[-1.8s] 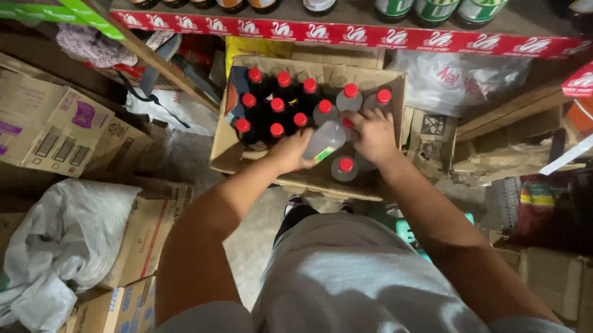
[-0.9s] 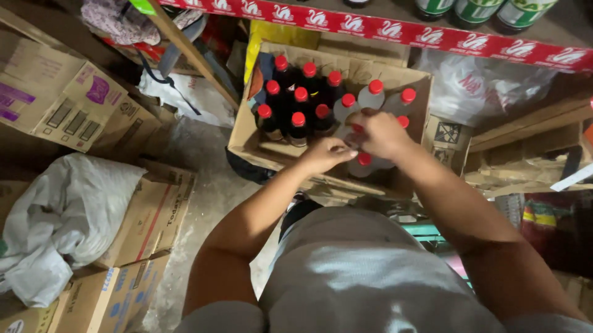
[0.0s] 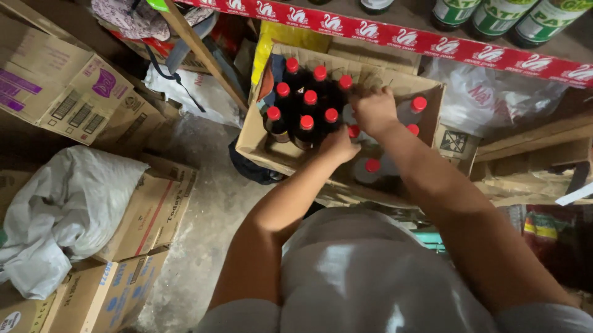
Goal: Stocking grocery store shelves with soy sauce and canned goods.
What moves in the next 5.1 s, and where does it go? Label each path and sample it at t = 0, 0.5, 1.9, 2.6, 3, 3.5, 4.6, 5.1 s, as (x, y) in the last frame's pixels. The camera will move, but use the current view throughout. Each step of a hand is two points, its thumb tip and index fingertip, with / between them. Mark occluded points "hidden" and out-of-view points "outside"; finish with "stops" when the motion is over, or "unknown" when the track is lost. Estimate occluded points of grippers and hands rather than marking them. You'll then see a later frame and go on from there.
clear vinegar bottle with red cap: (368, 171) (368, 171) (376, 156) (375, 160) (372, 164) stops
clear vinegar bottle with red cap: (389, 165) (389, 165) (397, 164) (404, 170) stops
dark blue cloth: (271, 78) (271, 78) (271, 78) (271, 78) (281, 81) (379, 118) (390, 129) (400, 136)
left hand: (360, 147)/(347, 129) (356, 145)/(352, 133) (377, 160)/(384, 143) (301, 99)/(291, 89) (296, 98)/(280, 82) (370, 166)/(370, 148) (288, 139)/(278, 113) (288, 139)/(278, 113)
right hand: (356, 113)/(351, 94) (359, 112)/(361, 102) (404, 168)/(405, 151) (383, 157)/(382, 141) (363, 159)/(361, 142) (380, 116)/(371, 110) (377, 144)/(396, 110) (309, 159)/(305, 126)

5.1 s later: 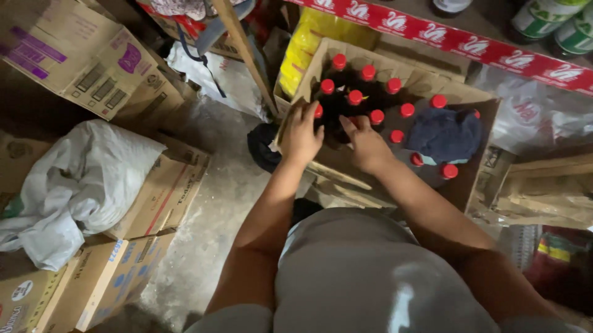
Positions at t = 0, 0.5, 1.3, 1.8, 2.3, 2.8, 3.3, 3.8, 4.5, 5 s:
dark Datu Puti soy sauce bottle: (317, 122) (313, 111) (277, 101) (257, 98) (245, 100) (243, 87) (165, 40) outside outside outside
dark Silver Swan soy sauce bottle: (345, 131) (330, 127) (330, 115) (291, 111) (277, 114) (273, 76) (197, 24) outside outside outside
left hand: (322, 128)/(315, 100) (337, 147)/(324, 99) (282, 117)/(285, 94) (242, 86)/(281, 89) (231, 87)/(262, 85) (241, 90)/(264, 85) (174, 50)/(193, 47) (118, 12)/outside outside outside
right hand: (342, 149)/(342, 115) (338, 124)/(335, 109) (336, 117)/(343, 102) (309, 68)/(318, 56) (340, 89)/(343, 90) (280, 115)/(283, 85) (216, 70)/(223, 33) (127, 22)/outside outside outside

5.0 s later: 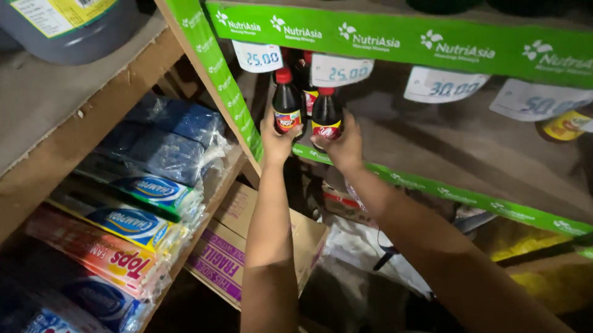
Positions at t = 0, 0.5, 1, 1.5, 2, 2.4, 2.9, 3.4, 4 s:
dark Datu Puti soy sauce bottle: (287, 105) (278, 100) (274, 101) (277, 114) stops
dark Silver Swan soy sauce bottle: (326, 117) (313, 110) (306, 103) (310, 121) stops
left hand: (301, 128)/(277, 103) (291, 120)/(264, 100) (286, 118)/(262, 98) (306, 157)/(281, 142) (398, 251)/(393, 231) (511, 298)/(518, 275) outside outside outside
right hand: (313, 139)/(341, 109) (312, 134)/(331, 107) (304, 129)/(326, 103) (330, 172)/(332, 145) (464, 282)/(463, 254) outside outside outside outside

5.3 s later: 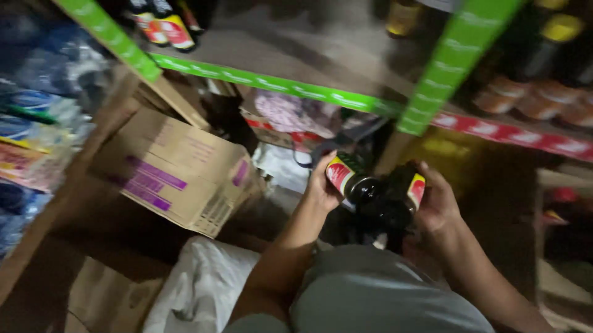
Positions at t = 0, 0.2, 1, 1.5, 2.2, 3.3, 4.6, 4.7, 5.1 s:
dark Silver Swan soy sauce bottle: (352, 181) (305, 178) (211, 141) (177, 81) (191, 23) (179, 15) stops
dark Silver Swan soy sauce bottle: (405, 196) (360, 181) (230, 48) (219, 33) hidden (221, 8) hidden hidden hidden
left hand: (334, 151)/(347, 151) (292, 159)/(300, 161) (237, 147)/(223, 129) (219, 99)/(196, 75) (230, 46)/(203, 24) (273, 113)/(265, 96) (536, 243)/(551, 231) (529, 241)/(544, 227) (540, 252)/(543, 204)
right hand: (422, 163)/(412, 164) (376, 159)/(367, 159) (223, 65)/(248, 24) (225, 59)/(242, 24) (236, 69)/(242, 43) (290, 124)/(287, 98) (541, 233)/(575, 211) (548, 229)/(563, 214) (567, 231)/(588, 215)

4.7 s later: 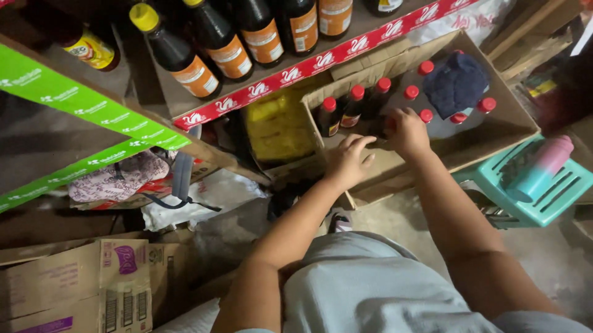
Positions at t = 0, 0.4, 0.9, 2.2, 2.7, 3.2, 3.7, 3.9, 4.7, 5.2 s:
dark Silver Swan soy sauce bottle: (388, 129) (372, 147) (369, 148) (367, 151) (362, 147) (304, 157) (204, 239) (183, 247) (169, 240) (172, 227)
clear vinegar bottle with red cap: (422, 122) (422, 122) (422, 122) (403, 134) (396, 118) (340, 160) (174, 256) (176, 237) (160, 255) (161, 247)
clear vinegar bottle with red cap: (447, 127) (447, 127) (447, 127) (423, 154) (414, 145) (380, 177) (203, 244) (103, 290) outside (43, 260)
dark blue cloth: (456, 84) (456, 84) (456, 75) hidden (356, 182) (356, 182) hidden hidden hidden hidden
left hand: (374, 157)/(375, 139) (382, 162)/(360, 124) (381, 164)/(361, 132) (383, 164)/(364, 135) (380, 161)/(360, 128) (288, 162)/(291, 156) (179, 245)/(206, 191) (154, 250)/(179, 209) (142, 237)/(158, 212) (146, 221)/(168, 207)
right hand: (387, 131)/(388, 114) (372, 145)/(375, 125) (454, 98)/(452, 88) (400, 135)/(414, 118) (414, 109)/(425, 99) (391, 113)/(394, 92) (218, 158)/(203, 129) (145, 168)/(138, 140) (117, 256)/(78, 219) (167, 234)/(136, 200)

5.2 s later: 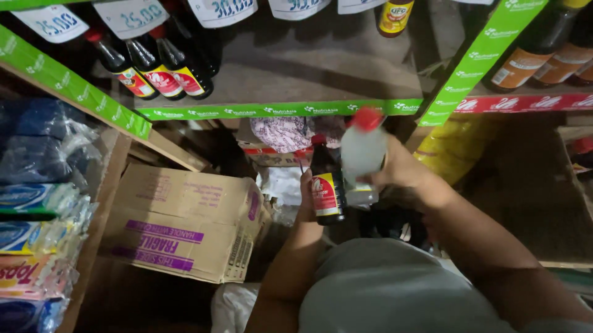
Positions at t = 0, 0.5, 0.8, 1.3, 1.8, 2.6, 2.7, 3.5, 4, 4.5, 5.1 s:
dark Silver Swan soy sauce bottle: (326, 183) (318, 180) (316, 178) (325, 171) (315, 170) (318, 166) (316, 164) (247, 102) (228, 72) (197, 73) (197, 73)
clear vinegar bottle with red cap: (361, 191) (352, 166) (350, 160) (359, 141) (398, 71) (395, 54) (378, 63) stops
clear vinegar bottle with red cap: (363, 148) (389, 49) (389, 38) (381, 42) stops
left hand: (308, 168)/(329, 164) (298, 167)/(328, 159) (298, 166)/(325, 163) (306, 163)/(331, 146) (291, 165)/(327, 146) (300, 158)/(325, 146) (305, 155)/(320, 149) (252, 167)/(246, 159) (252, 170)/(245, 164) (277, 172)/(272, 163) (435, 169)/(431, 160)
right hand: (362, 183)/(349, 142) (367, 75)/(405, 44) (365, 66)/(402, 31) (358, 165)/(357, 139) (376, 99)/(408, 68) (381, 86)/(419, 58) (365, 108)/(381, 88) (253, 128)/(260, 101) (236, 101)/(251, 83) (274, 144)/(265, 108) (519, 159)/(531, 139)

